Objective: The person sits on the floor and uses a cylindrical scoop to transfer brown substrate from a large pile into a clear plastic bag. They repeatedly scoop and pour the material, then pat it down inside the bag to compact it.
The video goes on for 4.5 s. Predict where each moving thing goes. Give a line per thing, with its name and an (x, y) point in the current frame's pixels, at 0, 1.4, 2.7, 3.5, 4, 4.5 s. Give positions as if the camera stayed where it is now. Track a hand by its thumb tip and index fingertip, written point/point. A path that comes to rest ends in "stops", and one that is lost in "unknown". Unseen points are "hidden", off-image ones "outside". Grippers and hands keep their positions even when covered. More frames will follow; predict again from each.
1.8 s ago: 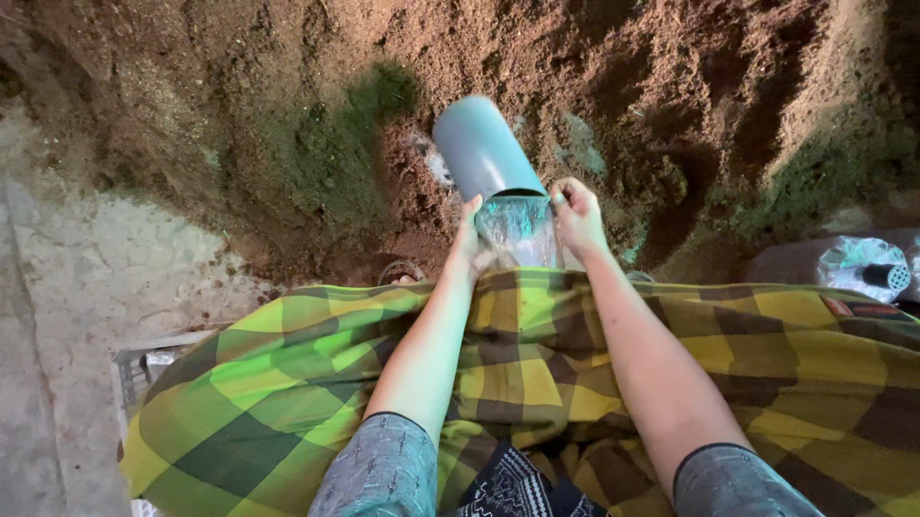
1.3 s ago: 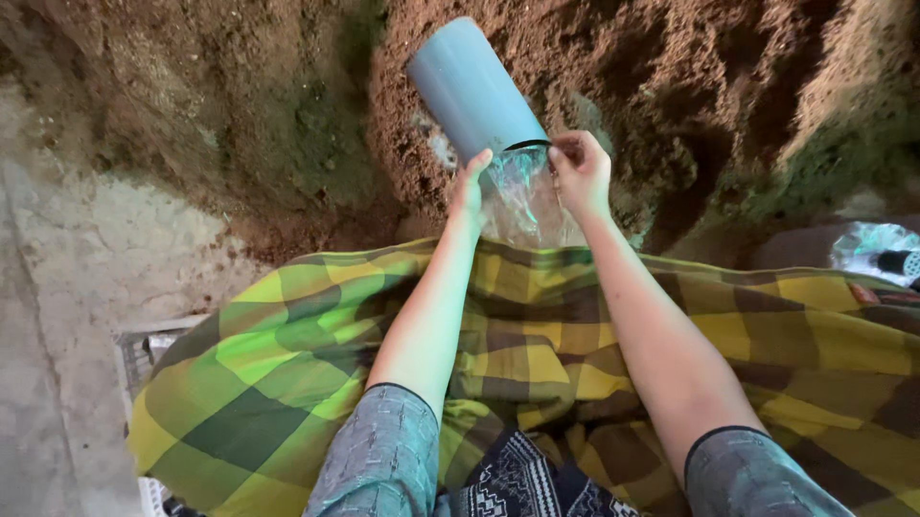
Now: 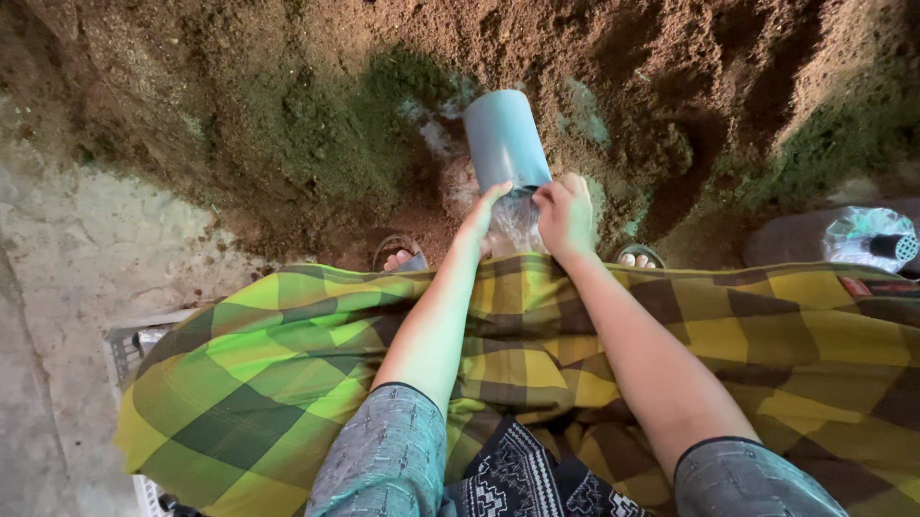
clear plastic bag: (515, 225) (504, 218) (515, 199) stops
left hand: (518, 175)/(490, 186) (494, 173)/(506, 190) (484, 158)/(492, 159) (500, 149)/(485, 158) stops
right hand: (533, 195)/(541, 194) (522, 208)/(533, 193) (552, 164)/(548, 170) stops

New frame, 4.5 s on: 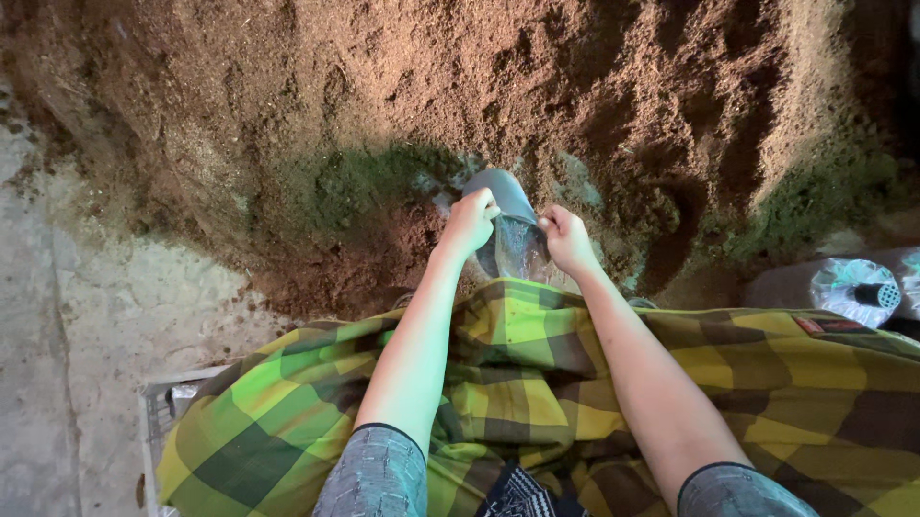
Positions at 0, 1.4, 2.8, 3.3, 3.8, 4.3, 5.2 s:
clear plastic bag: (517, 250) (521, 242) (521, 262) (522, 270) (526, 272) stops
left hand: (500, 211)/(490, 212) (500, 208)/(497, 206) (495, 213)/(486, 216) (505, 221)/(493, 223) (507, 223)/(496, 225) (511, 224)/(500, 225) (495, 243)/(494, 237)
right hand: (543, 220)/(543, 225) (543, 209)/(545, 214) (544, 221)/(538, 226) (522, 220)/(527, 217) (529, 222)/(535, 225) (514, 229)/(518, 220) (520, 231)/(530, 235)

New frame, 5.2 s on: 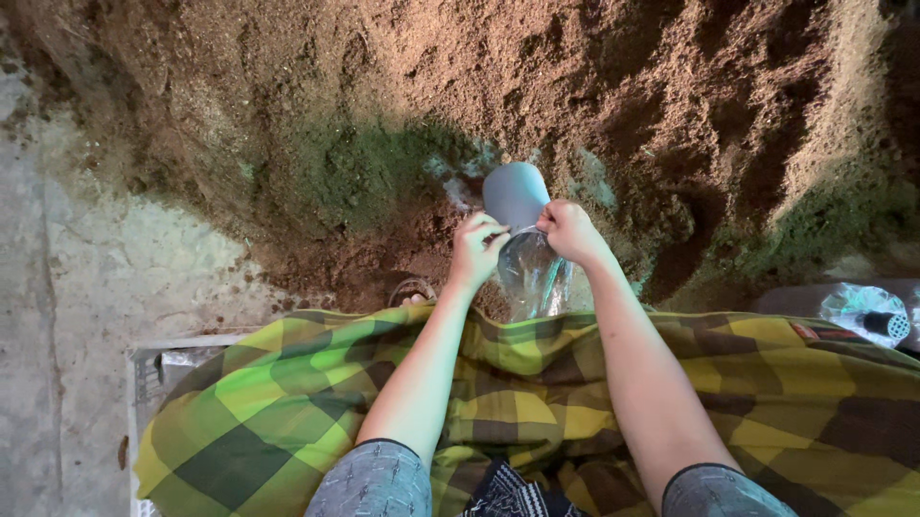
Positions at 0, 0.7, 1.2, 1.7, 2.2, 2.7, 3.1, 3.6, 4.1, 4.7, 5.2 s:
gray-blue cylindrical pipe scoop: (516, 198) (518, 197) (529, 200) (534, 204) (537, 203) (539, 199) (540, 198) (541, 198) (540, 194) (542, 172) (541, 161)
clear plastic bag: (536, 274) (532, 277) (518, 275) (520, 277) (523, 277) (524, 273) (525, 272) (525, 272) (527, 268) (533, 243) (525, 253)
left hand: (510, 235)/(510, 229) (504, 228)/(500, 233) (507, 240)/(502, 243) (512, 248)/(511, 244) (509, 249)/(509, 247) (511, 248)/(512, 245) (526, 243)/(517, 241) (520, 247)/(518, 244) (526, 231)/(501, 213) (549, 195)/(524, 198) (545, 198)/(508, 166)
right hand: (536, 226)/(545, 230) (536, 226)/(542, 231) (526, 248)/(532, 239) (531, 251)/(540, 251) (534, 250)/(541, 251) (531, 247)/(539, 243) (532, 245)/(540, 247) (534, 245)/(543, 242) (535, 236)/(544, 241) (554, 205)/(563, 212) (559, 202)/(562, 212)

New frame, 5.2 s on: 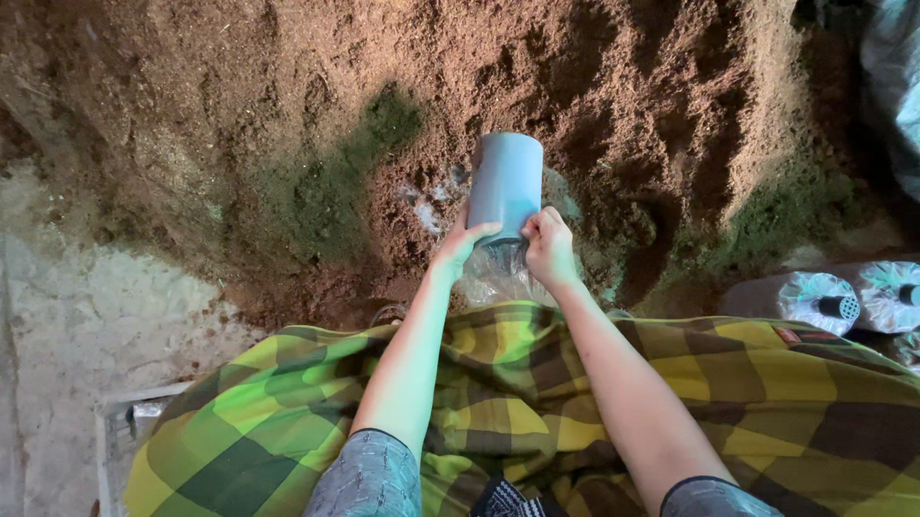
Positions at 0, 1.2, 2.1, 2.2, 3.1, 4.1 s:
gray-blue cylindrical pipe scoop: (505, 187) (493, 193) (513, 195) (521, 195) (519, 201) (490, 192)
clear plastic bag: (497, 276) (515, 289) (524, 290) (530, 290) (528, 291) (508, 280)
left hand: (510, 222)/(474, 193) (515, 213)/(476, 190) (517, 231)/(487, 198) (507, 253)/(480, 201) (529, 257)/(493, 215) (491, 227)/(481, 213)
right hand: (526, 224)/(530, 234) (495, 248)/(532, 204) (518, 253)/(544, 197) (523, 248)/(548, 197) (510, 239)/(530, 206) (517, 239)/(525, 232)

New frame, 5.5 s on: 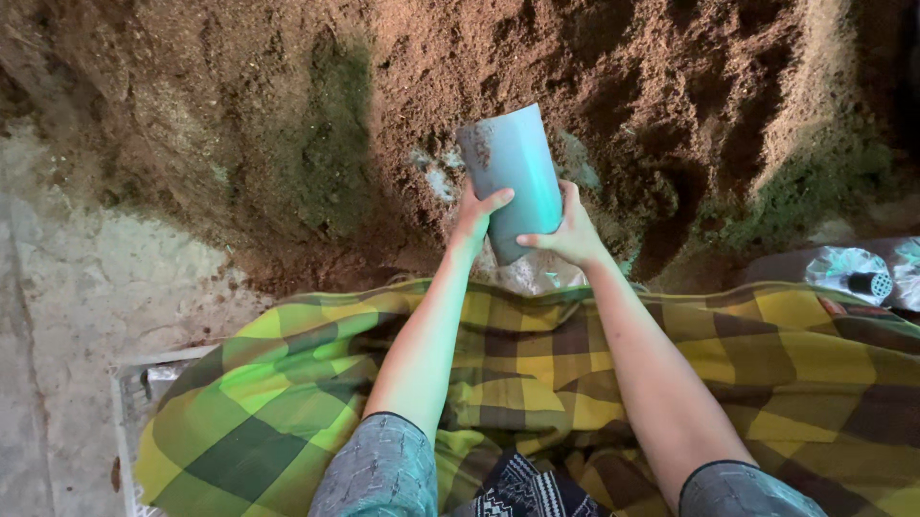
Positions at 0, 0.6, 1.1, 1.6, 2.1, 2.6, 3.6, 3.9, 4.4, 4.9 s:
gray-blue cylindrical pipe scoop: (513, 181) (513, 177) (514, 175) (507, 173) (527, 140) (550, 139) (607, 268) (617, 283) (645, 212) (646, 181)
clear plastic bag: (535, 274) (534, 270) (544, 272) (538, 269) (530, 251) (549, 255) (582, 333) (591, 342) (621, 278) (620, 252)
left hand: (526, 188)/(492, 158) (519, 186)/(498, 158) (522, 176)/(491, 139) (493, 182)/(478, 150) (551, 192)/(495, 139) (578, 212)/(517, 141) (604, 323)/(572, 262) (618, 327)/(582, 282) (639, 244)/(602, 221) (639, 218)/(610, 181)
right hand: (513, 245)/(551, 187) (527, 237)/(550, 173) (524, 244)/(546, 176) (523, 243)/(531, 169) (543, 175)/(564, 139) (561, 187)/(563, 139) (577, 311)/(605, 289) (599, 316)/(611, 315) (624, 242)/(637, 245) (626, 218)/(645, 210)

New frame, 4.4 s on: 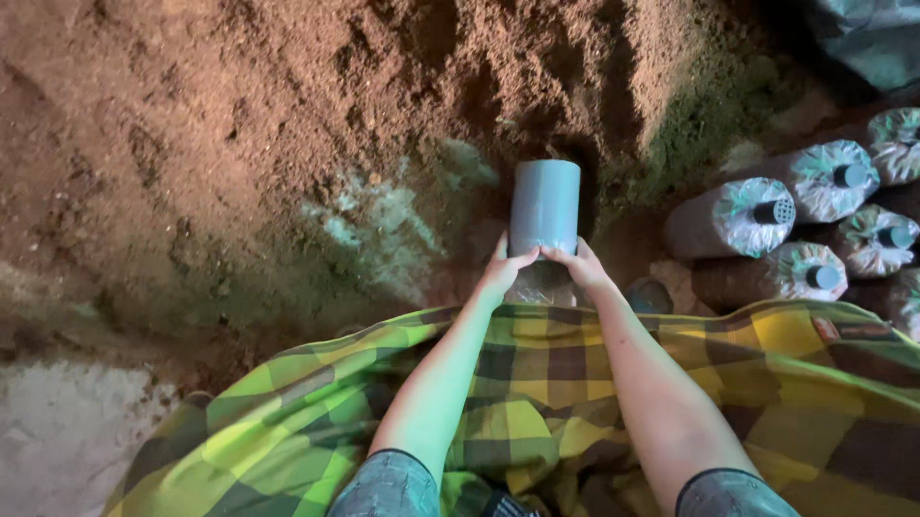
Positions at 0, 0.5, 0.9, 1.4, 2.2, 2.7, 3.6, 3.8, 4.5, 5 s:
gray-blue cylindrical pipe scoop: (545, 210) (538, 177) (539, 163) (537, 149) (481, 177) (445, 212) (418, 292) (400, 311) (346, 297) (297, 272)
clear plastic bag: (542, 283) (535, 255) (531, 249) (526, 245) (490, 290) (466, 324) (476, 353) (458, 365) (412, 338) (368, 326)
left hand: (545, 248)/(509, 228) (538, 220)/(504, 186) (538, 208)/(504, 168) (540, 198)/(519, 182) (489, 261)/(454, 194) (460, 291)/(417, 226) (454, 343)/(413, 326) (440, 355)/(408, 347) (365, 327)/(357, 336) (317, 298)/(312, 312)
right hand: (531, 249)/(551, 241) (528, 221)/(550, 202) (530, 210)/(549, 183) (523, 199)/(545, 169) (481, 268)/(498, 193) (453, 306)/(456, 224) (461, 341)/(458, 329) (437, 351)/(440, 340) (388, 312)/(395, 292) (312, 314)/(333, 285)

